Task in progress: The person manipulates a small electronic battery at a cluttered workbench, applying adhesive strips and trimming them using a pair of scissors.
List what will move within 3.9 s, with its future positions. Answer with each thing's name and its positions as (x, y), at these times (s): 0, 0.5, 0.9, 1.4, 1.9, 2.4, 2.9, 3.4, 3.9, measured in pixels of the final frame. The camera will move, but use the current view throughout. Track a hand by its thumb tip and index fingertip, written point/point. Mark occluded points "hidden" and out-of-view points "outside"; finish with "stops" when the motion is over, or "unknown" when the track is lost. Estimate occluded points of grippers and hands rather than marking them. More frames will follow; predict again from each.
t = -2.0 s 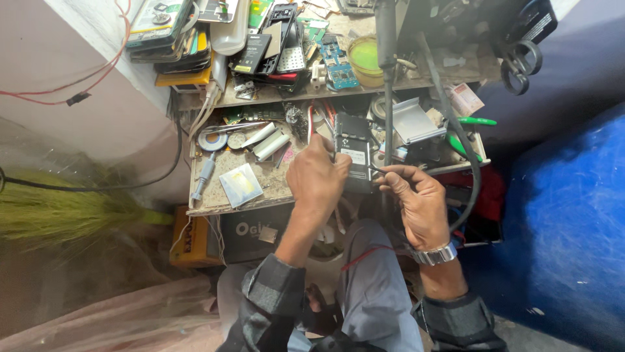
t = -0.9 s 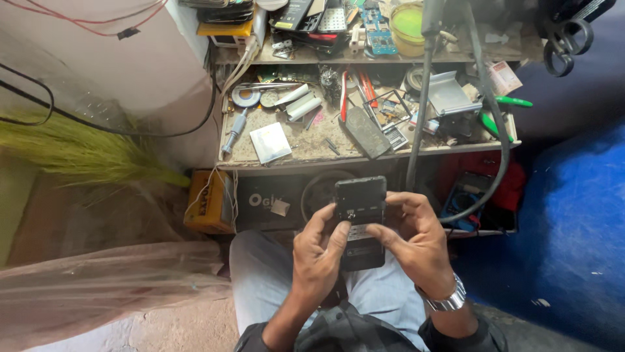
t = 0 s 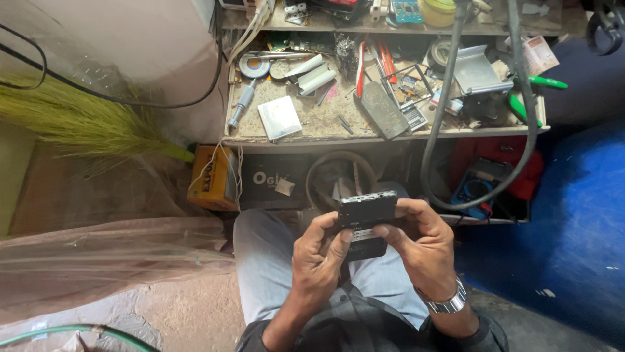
black smartphone with white label: (366, 227) (365, 228) (361, 231) (353, 231) (355, 233) (358, 234) (355, 235) (358, 238) (357, 242)
left hand: (349, 234)/(348, 215) (348, 234)/(348, 216) (345, 230)/(344, 215) (335, 226)/(338, 215) (339, 226)/(339, 215) (343, 232)/(341, 215) (338, 231)/(338, 220) (341, 240)/(340, 224) (337, 239)/(339, 223)
right hand: (379, 231)/(388, 207) (379, 229)/(387, 210) (375, 228)/(381, 207) (367, 224)/(367, 202) (365, 222)/(365, 205) (364, 219)/(364, 205) (363, 226)/(364, 212) (369, 236)/(371, 214) (366, 236)/(369, 219)

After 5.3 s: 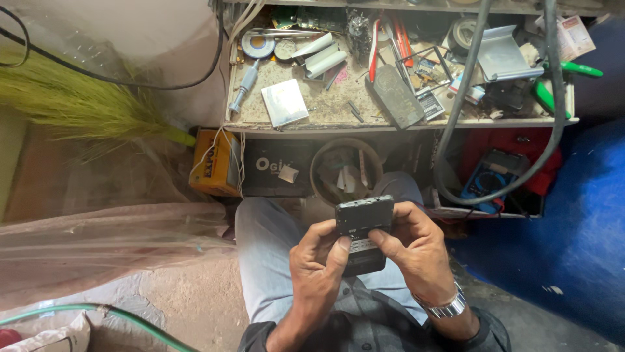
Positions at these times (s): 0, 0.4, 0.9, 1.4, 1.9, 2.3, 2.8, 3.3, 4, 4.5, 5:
black smartphone with white label: (363, 236) (363, 236) (363, 239) (356, 229) (360, 221) (380, 138) (421, 87) (413, 86) stops
thin dark adhesive strip: hidden hidden hidden hidden hidden hidden (475, 133) (449, 135) (357, 152) (349, 143) (338, 139)
left hand: (346, 239)/(348, 222) (346, 239)/(347, 223) (344, 236)/(346, 220) (337, 220)/(341, 211) (340, 216)/(345, 199) (365, 133)/(358, 107) (415, 69)/(396, 43) (403, 87)/(400, 74) (282, 144)/(278, 107) (273, 143)/(280, 121) (275, 147)/(280, 126)
right hand: (375, 236)/(377, 217) (375, 237)/(377, 217) (374, 233)/(376, 216) (374, 221)/(377, 202) (376, 214)/(379, 204) (446, 161)/(446, 156) (484, 150)/(486, 143) (467, 146)/(459, 138) (378, 162)/(369, 155) (368, 152)/(361, 146) (357, 149)/(350, 142)

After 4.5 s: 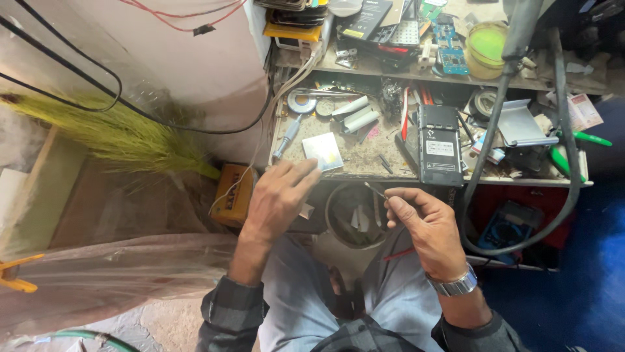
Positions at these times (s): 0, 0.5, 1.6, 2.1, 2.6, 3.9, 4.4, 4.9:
thin dark adhesive strip: (376, 191) (366, 186) (355, 224) (355, 223) (353, 223) (356, 212) (345, 220) (337, 218)
left hand: (307, 187)/(317, 168) (308, 190)/(316, 172) (340, 231)/(341, 221) (340, 231)/(341, 220) (341, 227)/(343, 219) (348, 218)/(344, 205) (344, 226)/(346, 214) (331, 231)/(337, 210)
right hand: (394, 202)/(387, 195) (384, 198)/(376, 190) (372, 231)/(369, 217) (372, 230)/(369, 216) (366, 234)/(359, 222) (371, 221)/(363, 214) (359, 225)/(347, 231) (349, 219)/(342, 220)

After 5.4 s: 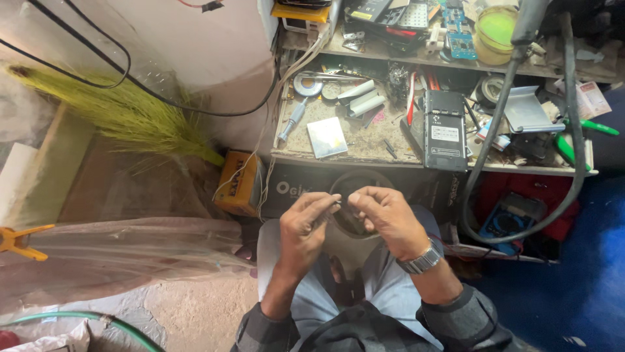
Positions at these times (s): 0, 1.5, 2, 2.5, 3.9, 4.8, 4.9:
thin dark adhesive strip: (341, 200) (324, 166) (327, 161) (327, 162) (320, 166) hidden hidden
left hand: (329, 215)/(337, 196) (323, 177)/(315, 153) (319, 175)/(318, 158) (322, 176)/(320, 160) (315, 174)/(315, 163) (330, 163)/(327, 153) (329, 160)/(326, 152)
right hand: (354, 197)/(350, 204) (354, 181)/(358, 170) (341, 167)/(339, 151) (335, 165)/(334, 159) (351, 166)/(351, 154) (347, 160)/(345, 143) (348, 159)/(345, 140)

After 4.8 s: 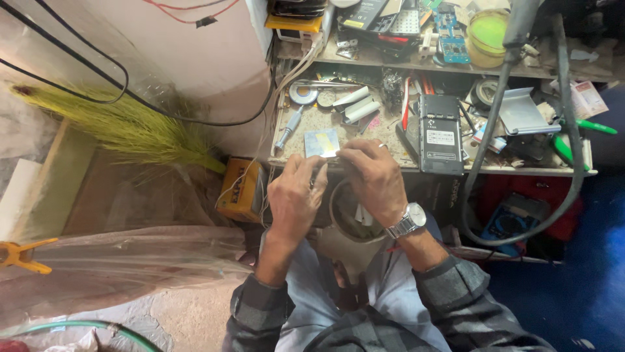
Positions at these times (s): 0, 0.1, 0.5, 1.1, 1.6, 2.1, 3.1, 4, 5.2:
flat shiny silver rectangular battery: (322, 144) (322, 144) (325, 151) (335, 161) (350, 195) (357, 212) (356, 209) (359, 198) (358, 199)
thin dark adhesive strip: hidden hidden hidden (330, 161) (336, 178) (340, 191) stops
left hand: (326, 169)/(322, 160) (325, 166)/(321, 158) (324, 166)/(320, 159) (323, 168)/(320, 162) (329, 179)/(326, 172) (335, 194)/(331, 187) (332, 199)/(327, 186) (333, 197)/(330, 188) (336, 201)/(333, 183)
right hand: (343, 165)/(340, 149) (344, 164)/(340, 146) (346, 159)/(337, 147) (355, 164)/(339, 148) (357, 173)/(350, 170) (351, 191)/(347, 190) (349, 201)/(348, 190) stops

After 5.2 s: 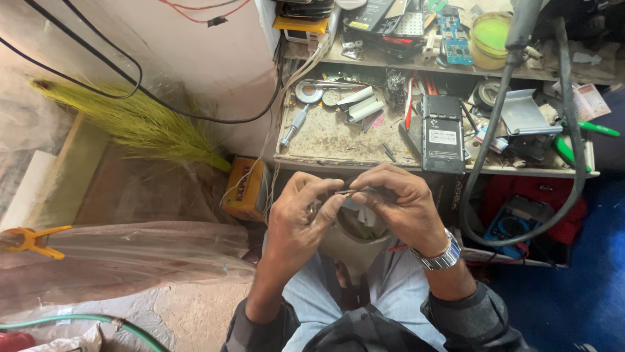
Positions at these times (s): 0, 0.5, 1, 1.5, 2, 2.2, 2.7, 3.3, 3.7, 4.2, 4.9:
flat shiny silver rectangular battery: (361, 198) (359, 208) (360, 206) (362, 203) (367, 163) (366, 158) (364, 149) stops
thin dark adhesive strip: (345, 192) (348, 192) (346, 186) (344, 182) (344, 162) (349, 159) hidden hidden hidden hidden hidden
left hand: (339, 198)/(337, 181) (339, 197)/(338, 187) (336, 193)/(335, 185) (334, 188)/(333, 181) (338, 171)/(336, 159) (341, 166)/(340, 155) (351, 180)/(349, 171) stops
right hand: (355, 202)/(355, 187) (356, 202)/(353, 187) (355, 197)/(351, 181) (355, 193)/(351, 174) (360, 168)/(357, 158) (362, 161)/(358, 153) (378, 171)/(373, 165) (371, 175)/(366, 161) (447, 180)/(457, 168) outside outside/(598, 246)

